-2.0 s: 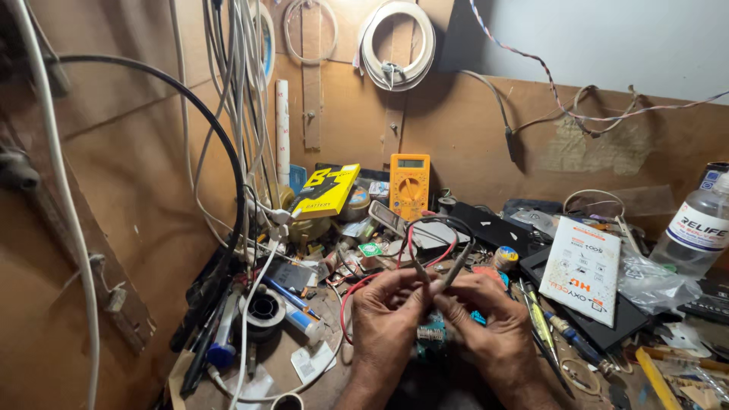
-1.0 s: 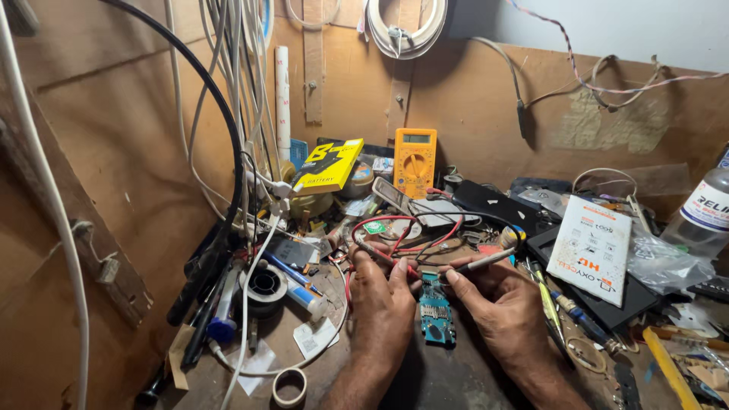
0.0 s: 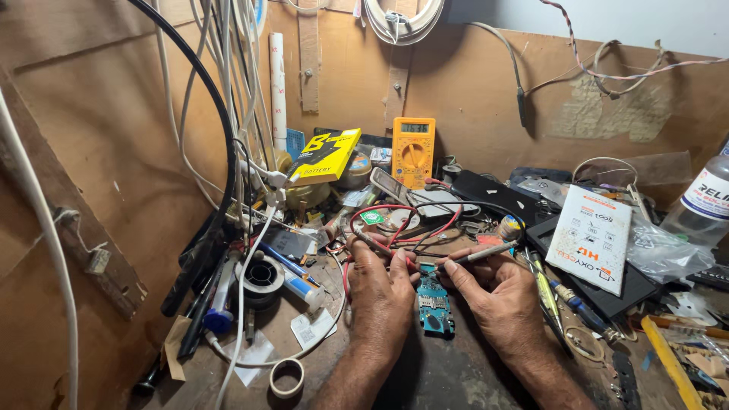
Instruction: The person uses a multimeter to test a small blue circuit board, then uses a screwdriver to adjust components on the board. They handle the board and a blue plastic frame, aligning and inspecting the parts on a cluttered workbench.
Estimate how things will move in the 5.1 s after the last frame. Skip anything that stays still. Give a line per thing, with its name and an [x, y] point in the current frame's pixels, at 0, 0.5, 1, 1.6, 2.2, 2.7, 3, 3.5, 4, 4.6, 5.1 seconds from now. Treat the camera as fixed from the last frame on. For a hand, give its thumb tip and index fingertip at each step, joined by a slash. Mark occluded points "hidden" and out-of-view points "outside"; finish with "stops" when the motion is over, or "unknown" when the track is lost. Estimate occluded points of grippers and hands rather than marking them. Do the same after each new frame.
left hand: [402, 252]/[383, 242] [401, 252]/[387, 244] [401, 252]/[386, 243] [402, 252]/[387, 242] [401, 252]/[385, 243] [401, 252]/[386, 242] [400, 252]/[386, 242] [399, 250]/[384, 239] [402, 251]/[385, 240] [398, 253]/[384, 245] [398, 267]/[385, 256]

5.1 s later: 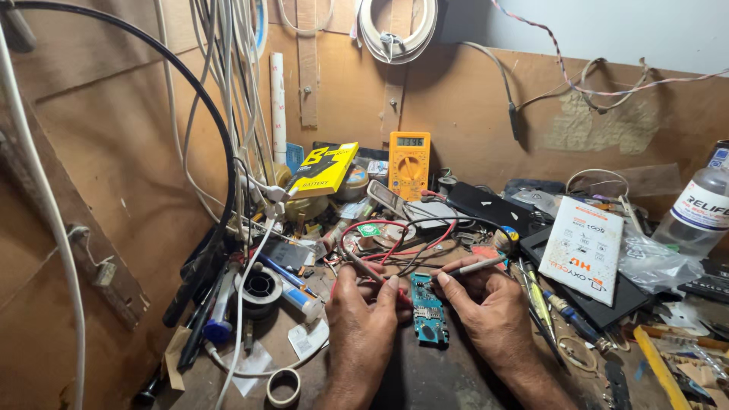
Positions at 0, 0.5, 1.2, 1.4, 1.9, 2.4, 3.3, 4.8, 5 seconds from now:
red multimeter probe: [377, 277] [375, 270] [375, 269] [375, 270] [377, 269] [377, 269] [376, 269] [381, 260] [398, 249]
black multimeter probe: [470, 268] [472, 267] [471, 267] [469, 267] [469, 267] [469, 266] [468, 266] [468, 252] [398, 246]
left hand: [394, 280]/[382, 269] [394, 270]/[383, 267] [396, 273]/[383, 272] [395, 273]/[382, 272] [395, 272]/[382, 272] [395, 272]/[382, 272] [397, 272]/[383, 275] [405, 263]/[389, 257] [424, 264]/[406, 257]
right hand: [443, 280]/[443, 274] [444, 279]/[444, 273] [444, 280]/[444, 273] [444, 279]/[445, 272] [442, 278]/[441, 270] [441, 279]/[439, 271] [441, 279]/[440, 272] [445, 275]/[446, 259] [425, 288]/[424, 267]

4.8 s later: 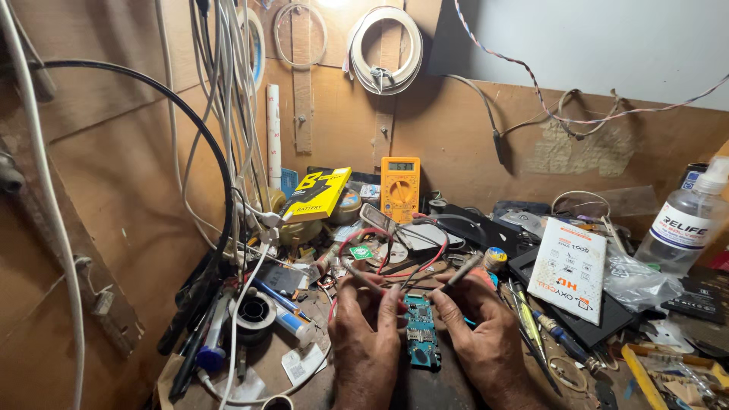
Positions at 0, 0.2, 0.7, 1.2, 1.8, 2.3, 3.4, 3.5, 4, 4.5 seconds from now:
red multimeter probe: [374, 287] [390, 276] [359, 247] [336, 247] [342, 251] stops
black multimeter probe: [458, 277] [390, 273] [357, 243] [332, 251] [337, 268] stops
small blue circuit board: [421, 333] [421, 333] [421, 333] [421, 333] [418, 319] [433, 322] [425, 325] stops
purple-handled screwdriver: hidden hidden hidden hidden hidden outside outside outside [527, 307] [614, 315]
left hand: [398, 289]/[382, 283] [416, 291]/[398, 283] [380, 250]/[361, 263] [354, 264]/[309, 256] [437, 337]/[401, 293] [426, 339]/[413, 298] [521, 347]/[527, 329] [580, 347]/[585, 341] [484, 286]/[504, 294] [492, 358]/[489, 337]
right hand: [437, 300]/[437, 284] [417, 314]/[416, 293] [451, 280]/[453, 277] [452, 277]/[454, 277] [455, 279]/[458, 276] [489, 286]/[491, 283] unknown

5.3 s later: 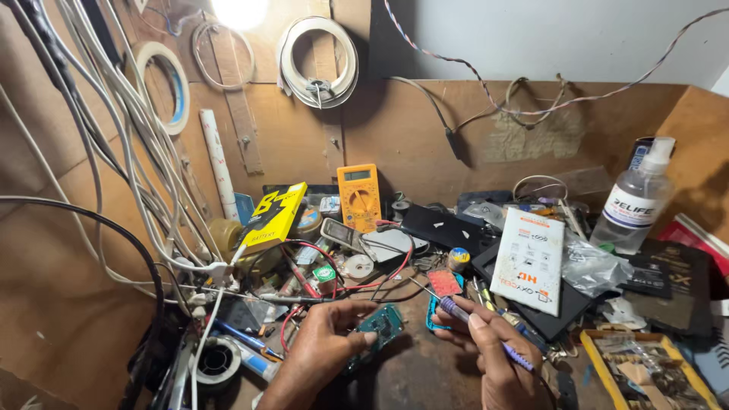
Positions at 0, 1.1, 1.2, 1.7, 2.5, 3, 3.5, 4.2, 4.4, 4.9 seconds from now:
purple-handled screwdriver: [478, 327] [464, 360] stops
right hand: [477, 319]/[455, 301] [437, 353]/[432, 337] stops

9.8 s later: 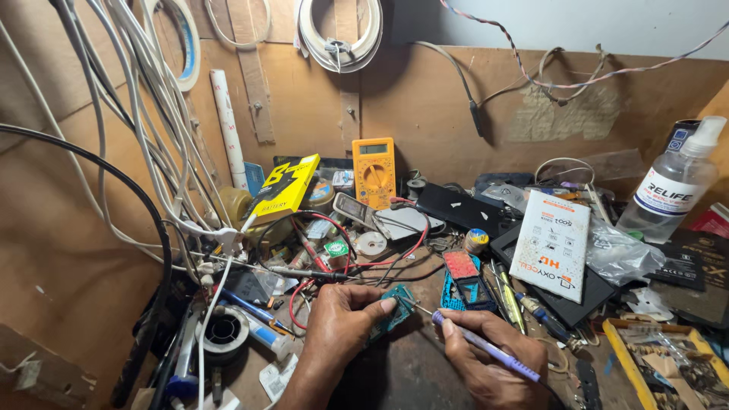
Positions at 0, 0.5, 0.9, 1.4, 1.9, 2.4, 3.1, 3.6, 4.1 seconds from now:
purple-handled screwdriver: [478, 342] [488, 341] [487, 341] [487, 341] [485, 339] [484, 340] [486, 340] [486, 340] [497, 339]
right hand: [450, 330]/[447, 313] [455, 323]/[460, 313] [455, 324]/[458, 312] [454, 326]/[456, 315] [454, 328]/[454, 314] [452, 326]/[453, 313] [454, 326]/[454, 312] [454, 327]/[453, 313] [464, 322]/[465, 309]

